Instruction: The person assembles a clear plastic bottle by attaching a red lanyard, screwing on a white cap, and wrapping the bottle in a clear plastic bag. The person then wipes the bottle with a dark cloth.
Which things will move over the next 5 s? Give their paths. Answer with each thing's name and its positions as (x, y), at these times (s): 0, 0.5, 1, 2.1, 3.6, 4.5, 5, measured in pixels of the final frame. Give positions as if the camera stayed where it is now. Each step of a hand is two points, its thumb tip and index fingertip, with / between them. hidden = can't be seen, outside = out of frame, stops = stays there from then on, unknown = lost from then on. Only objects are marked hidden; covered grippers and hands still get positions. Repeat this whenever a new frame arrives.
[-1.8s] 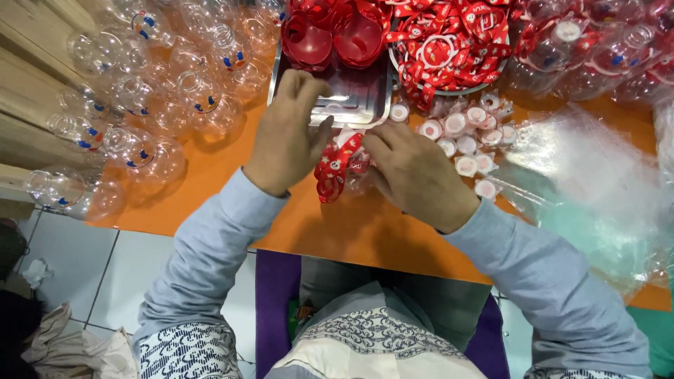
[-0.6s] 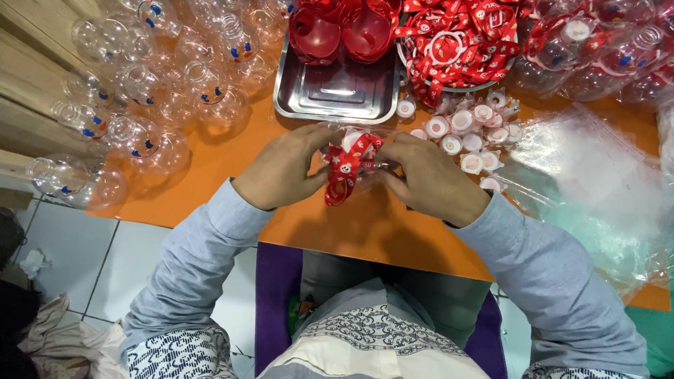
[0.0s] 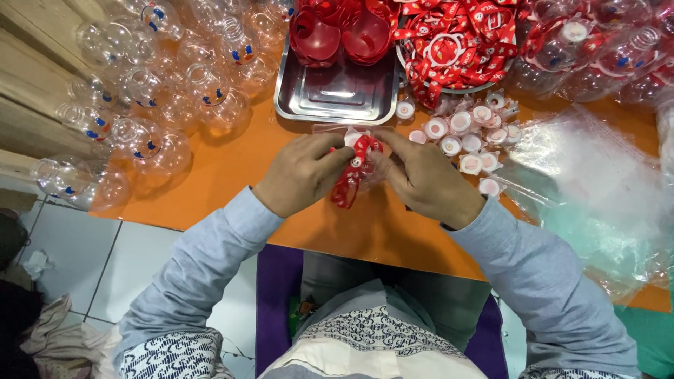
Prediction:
clear plastic bottle with white cap: (361, 164) (353, 161) (348, 161) (354, 167) stops
red printed lanyard: (353, 168) (342, 164) (337, 164) (355, 136) (358, 113) (346, 118) (338, 132)
clear plastic bag: (366, 168) (343, 149) (339, 147) (354, 180) stops
left hand: (348, 158)/(353, 152) (373, 357)/(370, 322) (312, 275)/(289, 291) (340, 143)/(335, 134) (360, 119)/(360, 113) (336, 113)/(345, 95) (334, 102)/(352, 88)
right hand: (377, 159)/(368, 150) (369, 158)/(366, 141) (368, 164)/(360, 142) (367, 144)/(360, 127) (368, 90)/(363, 76) (359, 127)/(366, 123) (358, 124)/(356, 95)

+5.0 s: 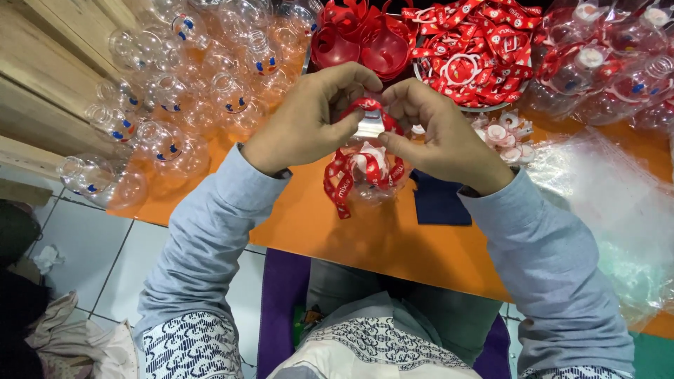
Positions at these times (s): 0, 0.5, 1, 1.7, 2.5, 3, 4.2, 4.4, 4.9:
red printed lanyard: (361, 142) (374, 137) (407, 144) (408, 152) (354, 153) (390, 132) (392, 121) (388, 111) (369, 109)
left hand: (360, 113)/(379, 100) (365, 146)/(358, 139) (379, 167)/(371, 154) (386, 169)/(377, 156) (361, 125)/(365, 126) (369, 150)/(372, 137) (343, 136)/(351, 120) (363, 113)/(363, 105) (363, 105)/(385, 73)
right hand: (381, 135)/(380, 108) (387, 126)/(387, 109) (406, 140)/(405, 130) (412, 150)/(405, 145) (363, 165)/(372, 157) (415, 118)/(418, 100) (416, 133)/(425, 122) (400, 123)/(408, 119) (352, 123)/(356, 96)

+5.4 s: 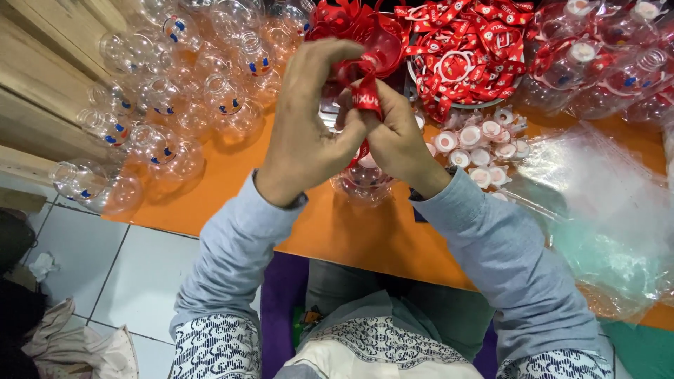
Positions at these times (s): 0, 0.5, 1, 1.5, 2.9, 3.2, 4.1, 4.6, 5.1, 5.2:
red printed lanyard: (364, 100) (375, 98) (341, 123) (346, 126) (383, 144) (384, 146) (372, 136) (382, 146) (380, 143) (376, 145)
left hand: (351, 113)/(364, 59) (361, 148)/(350, 143) (348, 149)/(342, 151) (321, 137)/(320, 102) (371, 165)/(370, 149) (362, 154)/(365, 143) (354, 160)/(349, 144) (356, 149)/(365, 140) (362, 149)/(371, 144) (357, 151)/(364, 147)
right hand: (352, 107)/(339, 100) (366, 86)/(351, 99) (352, 125)/(344, 102) (363, 128)/(340, 111) (390, 140)/(390, 125) (388, 141)/(379, 127) (392, 142)/(391, 137) (387, 157)/(384, 132) (396, 154)/(378, 133) (391, 151)/(373, 137)

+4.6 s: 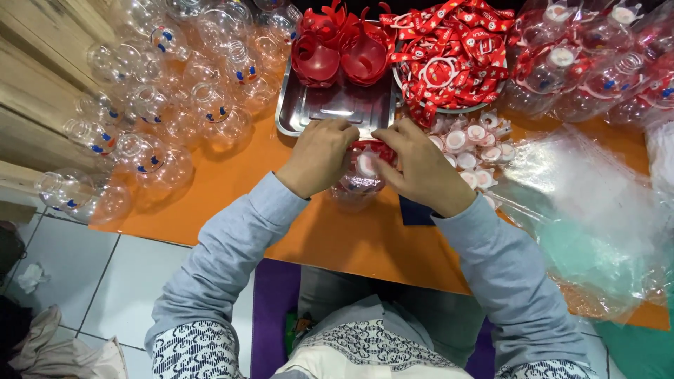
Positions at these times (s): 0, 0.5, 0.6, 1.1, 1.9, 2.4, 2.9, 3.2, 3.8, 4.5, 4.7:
clear plastic bottle with white cap: (357, 180) (356, 178) (354, 180) (347, 182) (344, 182) (343, 183) (341, 183) (340, 186) (342, 182) (321, 186) (319, 186)
red printed lanyard: (371, 148) (369, 145) (365, 147) (355, 150) (360, 150) (359, 151) (359, 141) (345, 149) (349, 155) (318, 171) (321, 171)
clear plastic bag: (355, 187) (353, 187) (351, 188) (348, 188) (344, 188) (343, 186) (342, 187) (340, 190) (342, 185) (321, 182) (318, 184)
left hand: (346, 152)/(355, 143) (351, 152)/(360, 146) (346, 154)/(353, 149) (333, 161)/(334, 153) (348, 145)/(345, 153) (347, 151)/(340, 151) (351, 149)/(341, 148) (338, 158)/(346, 147) (330, 154)/(333, 151) (319, 145)/(329, 142) (323, 143)/(333, 141)
right hand: (376, 159)/(372, 134) (385, 156)/(366, 135) (380, 153)/(362, 139) (372, 166)/(367, 142) (375, 164)/(366, 140) (375, 136)/(368, 135) (356, 148)/(355, 129) (363, 148)/(362, 137) (367, 156)/(365, 151) (315, 188)/(320, 163) (320, 193)/(338, 185)

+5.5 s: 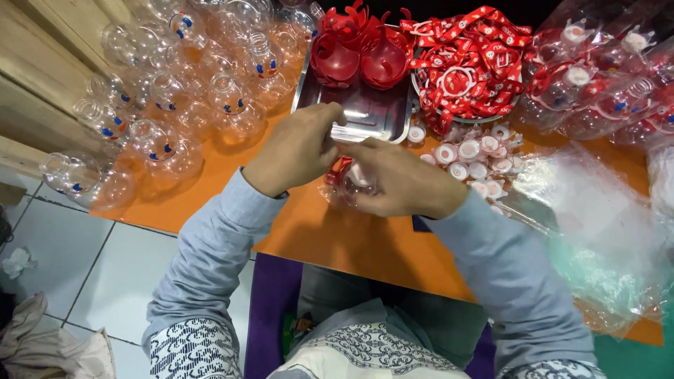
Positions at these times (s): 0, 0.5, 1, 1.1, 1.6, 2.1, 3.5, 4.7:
clear plastic bottle with white cap: (351, 183) (358, 183) (376, 188) (378, 190) (369, 182) (369, 182) (573, 172) (655, 145)
red printed lanyard: (339, 168) (349, 164) (387, 162) (387, 160) (387, 164) (384, 166) (589, 172) (656, 132)
clear plastic bag: (342, 179) (360, 163) (381, 177) (382, 179) (373, 162) (371, 165) (575, 162) (660, 139)
left hand: (327, 144)/(340, 129) (335, 131)/(339, 127) (379, 199)/(383, 169) (381, 201)/(382, 178) (371, 152)/(354, 96) (347, 155)/(350, 121) (569, 139)/(568, 142) (645, 139)/(653, 103)
right hand: (355, 193)/(336, 155) (396, 143)/(398, 132) (399, 143)/(397, 139) (399, 143)/(396, 140) (412, 137)/(408, 139) (409, 154)/(426, 120) (644, 153)/(630, 149) outside

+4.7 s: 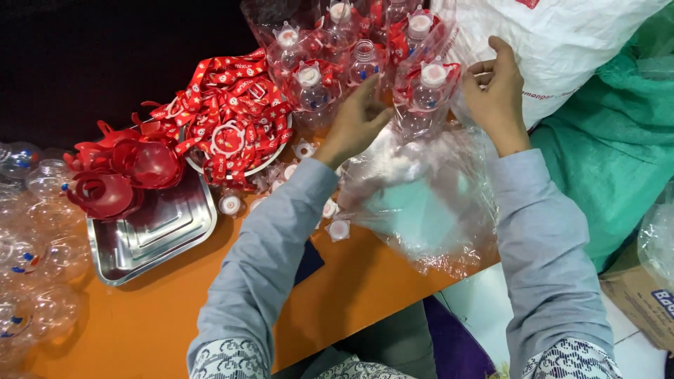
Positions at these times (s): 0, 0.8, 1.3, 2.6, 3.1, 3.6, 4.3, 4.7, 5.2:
clear snowman-shaped bottle without cap: (32, 316) (32, 316) (32, 316) outside (127, 337) (191, 286) (199, 270) stops
dark navy cloth: (309, 261) (309, 261) (309, 261) (309, 261) (309, 261) (282, 256) (286, 241) (287, 238) (280, 241)
left hand: (392, 111)/(380, 75) (192, 284)/(193, 275) (170, 310)/(168, 306) outside (167, 332)/(103, 333) (208, 300)/(131, 287) (261, 263)/(229, 236) (252, 231)/(256, 225) (234, 237)/(243, 219)
right hand: (467, 71)/(487, 39) (211, 282)/(211, 270) (167, 313)/(177, 307) outside (193, 318)/(174, 298) (287, 293)/(270, 274) (258, 221)/(248, 230) (266, 238)/(254, 232) (261, 266)/(257, 260)

